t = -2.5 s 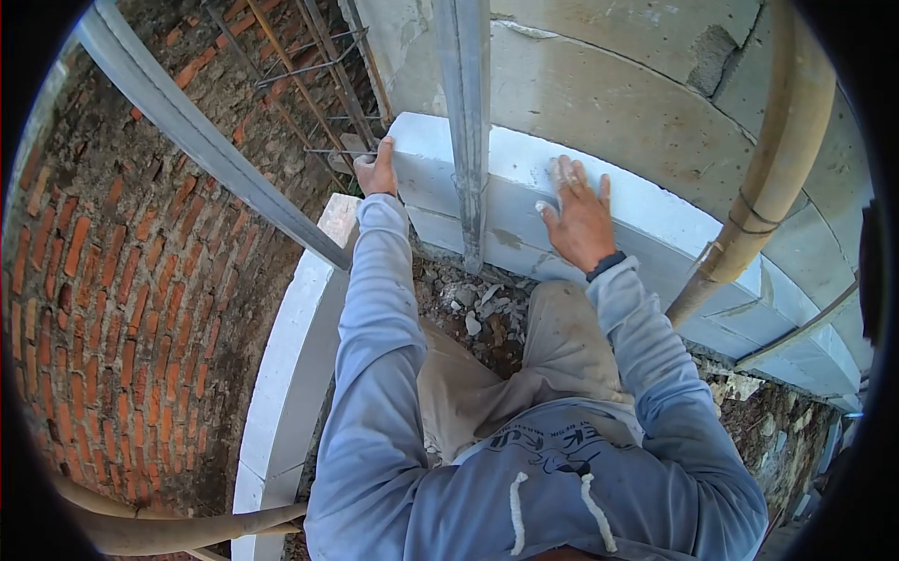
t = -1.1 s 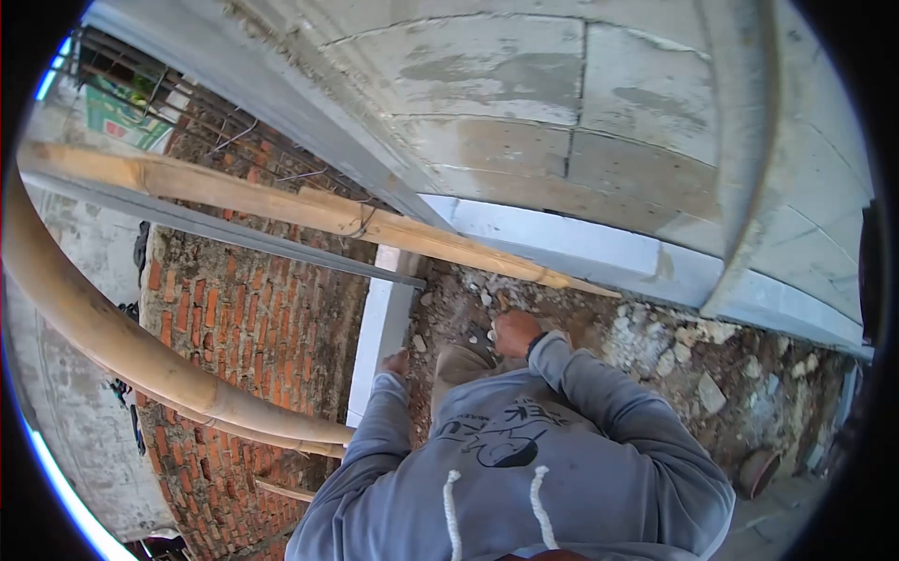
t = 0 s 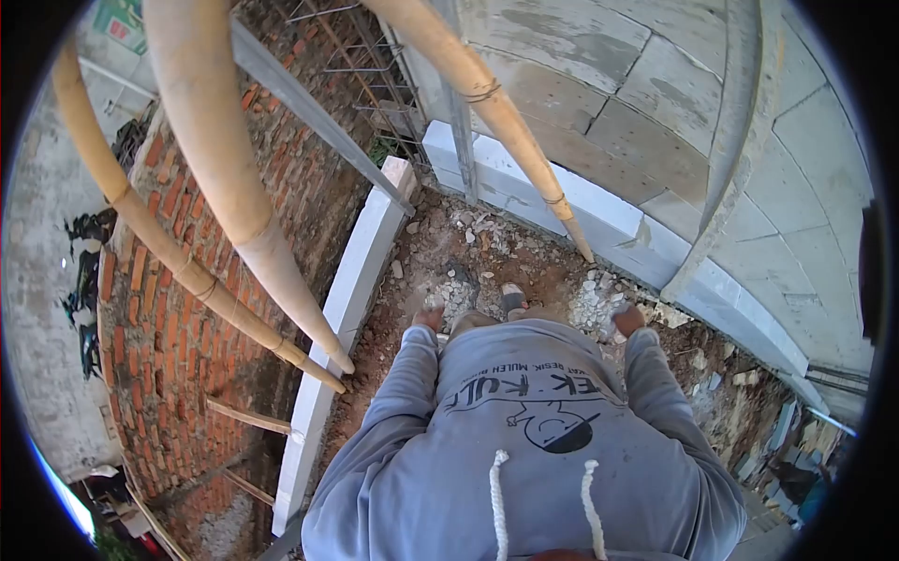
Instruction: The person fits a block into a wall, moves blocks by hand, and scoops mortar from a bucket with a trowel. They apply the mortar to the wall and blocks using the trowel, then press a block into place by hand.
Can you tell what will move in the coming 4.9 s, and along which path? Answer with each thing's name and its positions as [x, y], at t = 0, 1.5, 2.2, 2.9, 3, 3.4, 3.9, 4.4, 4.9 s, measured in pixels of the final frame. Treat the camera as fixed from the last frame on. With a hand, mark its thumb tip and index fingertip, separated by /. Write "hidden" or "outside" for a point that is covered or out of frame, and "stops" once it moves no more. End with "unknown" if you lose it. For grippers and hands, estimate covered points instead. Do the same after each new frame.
left hand: [443, 309]/[434, 312] [440, 136]/[415, 151] [439, 137]/[419, 143] stops
right hand: [614, 325]/[619, 319] [504, 304]/[512, 291] [488, 150]/[493, 146] [465, 132]/[476, 128] [467, 134]/[478, 131] [469, 134]/[472, 129] stops

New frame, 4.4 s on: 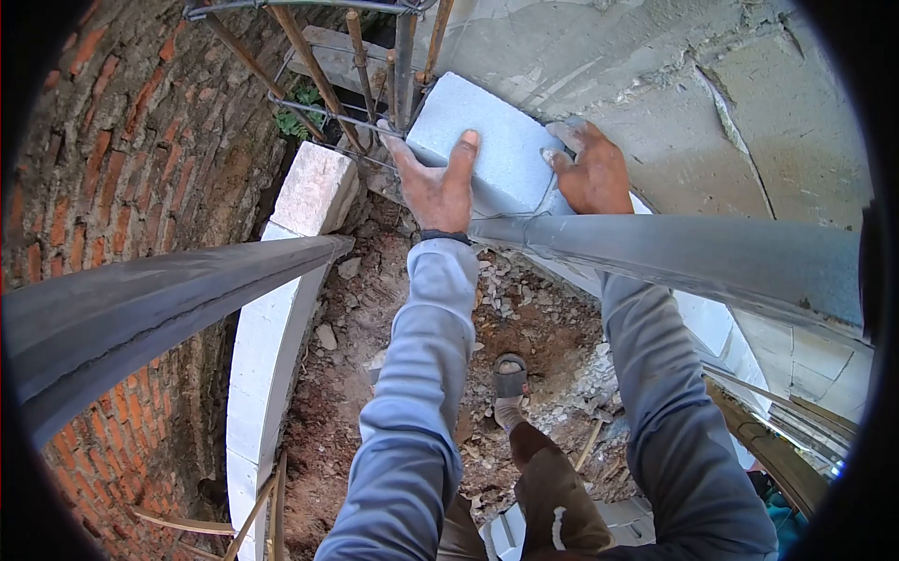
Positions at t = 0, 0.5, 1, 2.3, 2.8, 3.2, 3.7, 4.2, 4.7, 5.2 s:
short white concrete block: [485, 144] [485, 144] [484, 143] [482, 142] [459, 146] stops
left hand: [474, 139]/[393, 134] [470, 141]/[393, 132] [471, 141]/[396, 139] [474, 168]/[395, 151] [415, 329]/[396, 325] [411, 450]/[404, 439] [513, 544]/[496, 525] [513, 492]/[503, 506] [608, 487]/[588, 480] [678, 451]/[664, 435]
right hand: [556, 153]/[557, 129] [553, 156]/[555, 132] [552, 154]/[556, 130] [549, 161]/[555, 133] [569, 170]/[577, 145] [572, 417]/[576, 388] [679, 510]/[680, 487] [673, 526]/[668, 515] outside [593, 560]/[582, 560]

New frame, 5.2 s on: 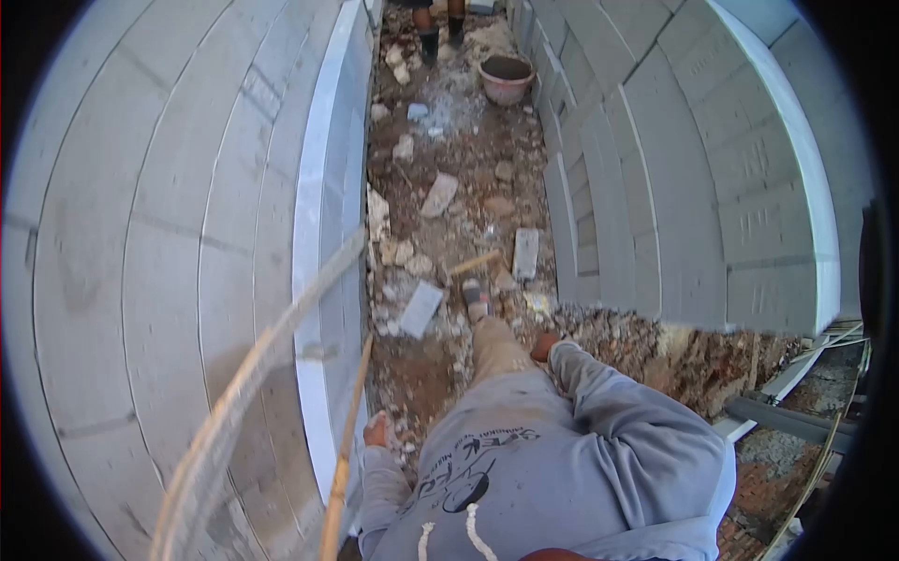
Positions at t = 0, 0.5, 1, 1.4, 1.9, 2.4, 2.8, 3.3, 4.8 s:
steel trowel with wooden handle: hidden hidden [520, 434] [520, 434] [520, 434] [528, 432] [527, 438] [511, 382] [515, 60]
left hand: [380, 416]/[382, 416] [395, 211]/[397, 221] [416, 150]/[416, 147] [557, 100]/[550, 105] [512, 314]/[507, 303] [515, 340]/[508, 331] [531, 344]/[524, 331] [567, 342]/[560, 327] [428, 64]/[427, 75]
right hand: [531, 352]/[540, 350] [558, 219]/[560, 223] [571, 257]/[567, 267] [501, 355]/[491, 358] [519, 448]/[519, 447] [519, 437]/[518, 439] [518, 445]/[510, 448] [492, 405]/[491, 407] [518, 59]/[523, 64]

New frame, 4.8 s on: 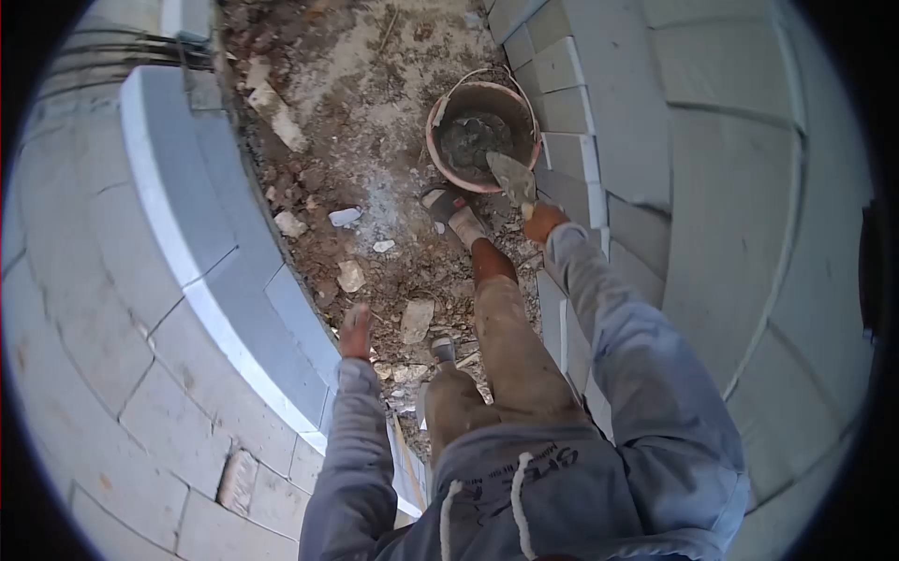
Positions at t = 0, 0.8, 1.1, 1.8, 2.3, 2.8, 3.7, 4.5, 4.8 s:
steel trowel with wooden handle: [515, 184] [476, 148] [454, 173] [341, 194] [368, 210] [382, 219] [390, 218] [380, 241] [356, 221]
pink mortar bucket: [483, 136] [483, 137] [437, 146] [352, 221] [349, 224] [352, 221] [352, 223] stops
left hand: [360, 310]/[363, 308] [443, 137]/[437, 146] [409, 164]/[412, 168] [329, 243]/[329, 251] [325, 238]/[322, 242] [335, 230]/[333, 235] [332, 234]/[332, 241] [320, 253]/[326, 256] [325, 245]/[331, 252]
right hand: [528, 232]/[535, 219] [486, 173]/[489, 162] [493, 180]/[484, 171] [366, 190]/[365, 186] [395, 214]/[396, 207] [410, 226]/[407, 218] [415, 219]/[409, 210] [413, 239]/[405, 234] [384, 230]/[379, 222]

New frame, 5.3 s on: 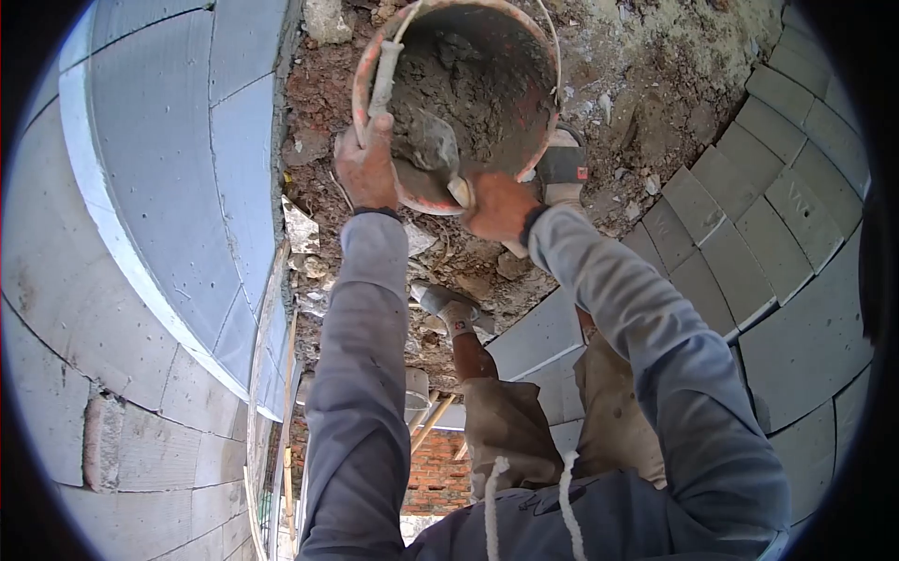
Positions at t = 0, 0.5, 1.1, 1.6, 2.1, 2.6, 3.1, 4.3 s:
steel trowel with wooden handle: [438, 149] [517, 200] [360, 518] [338, 515] [329, 485] [281, 475] [273, 439] [278, 425]
pink mortar bucket: [454, 104] [392, 120] [392, 120] hidden hidden hidden hidden hidden
left hand: [383, 117]/[379, 127] [334, 274]/[345, 267] [381, 482]/[374, 466] [434, 459]/[438, 453] [393, 488]/[393, 484] [399, 453]/[403, 450] [376, 433]/[382, 429] [362, 429]/[369, 425]
right hand: [477, 208]/[473, 186] [576, 299]/[578, 258] [409, 549]/[391, 528] [351, 528]/[344, 517] [332, 494]/[329, 487] [289, 483]/[285, 480] [275, 441]/[267, 435] [270, 426]/[269, 423]

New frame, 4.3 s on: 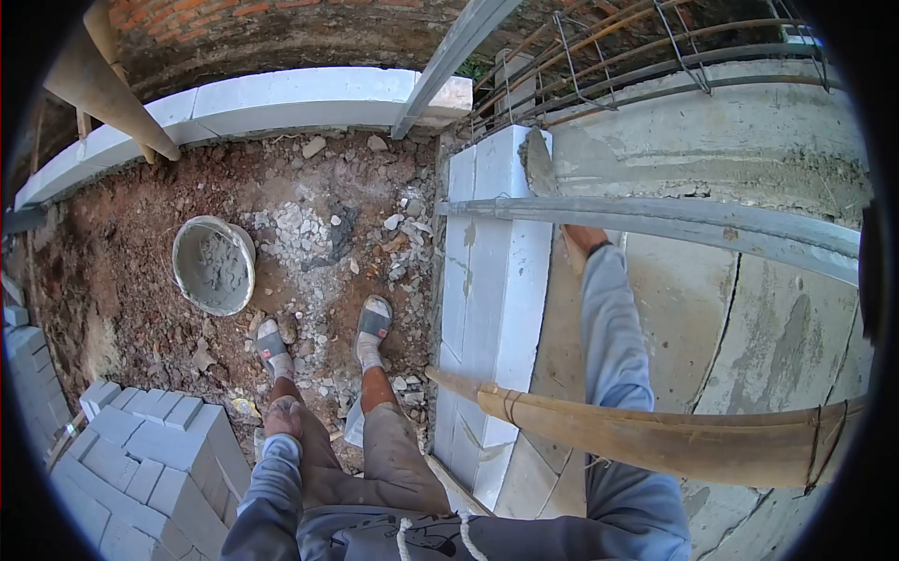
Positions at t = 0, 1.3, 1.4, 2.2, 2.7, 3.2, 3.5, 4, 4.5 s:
steel trowel with wooden handle: [542, 171] [546, 171] [537, 170] [549, 176] [543, 175] [554, 169] [543, 171] [550, 251] [562, 235]
left hand: [296, 405]/[289, 405] [314, 385]/[310, 389] [317, 384]/[311, 383] [313, 376]/[310, 380] [330, 380]/[325, 381] [338, 369]/[332, 369] stops
right hand: [559, 215]/[561, 205] [567, 221]/[576, 217] [558, 223]/[565, 218] [586, 238]/[601, 234] [592, 191]/[597, 182] [578, 215]/[589, 212] [553, 213]/[554, 209] [558, 285]/[571, 288] [574, 268]/[592, 266]

